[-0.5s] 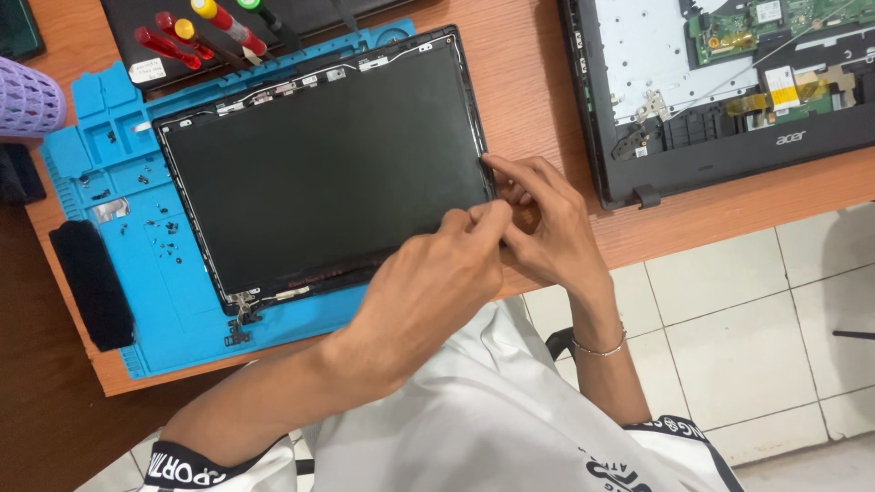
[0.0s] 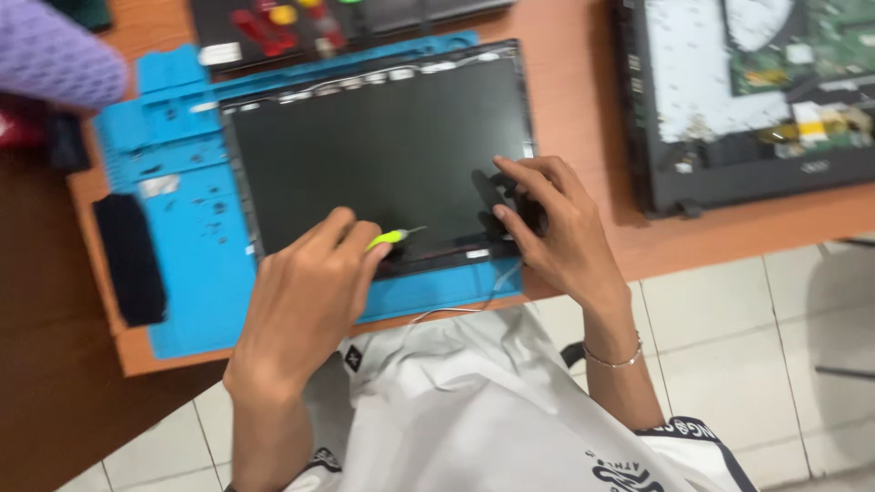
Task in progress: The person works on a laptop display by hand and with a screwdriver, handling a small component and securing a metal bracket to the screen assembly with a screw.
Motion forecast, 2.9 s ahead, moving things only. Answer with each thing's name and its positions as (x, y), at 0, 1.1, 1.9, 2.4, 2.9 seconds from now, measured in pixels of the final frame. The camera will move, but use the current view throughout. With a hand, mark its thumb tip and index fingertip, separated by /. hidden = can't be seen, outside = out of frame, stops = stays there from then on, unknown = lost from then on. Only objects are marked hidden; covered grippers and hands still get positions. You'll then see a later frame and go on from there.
lime green screwdriver: (388, 238) (191, 282) (194, 276) (193, 279) (209, 268)
tiny screw: hidden hidden hidden (241, 224) (271, 222)
left hand: (385, 247)/(366, 249) (191, 285)/(193, 271) (193, 281)/(195, 269) (191, 284)/(194, 271) (205, 273)/(210, 261)
right hand: (500, 213)/(501, 160) (268, 234)/(254, 220) (263, 238)/(246, 219) (261, 241)/(247, 221) (276, 233)/(277, 220)

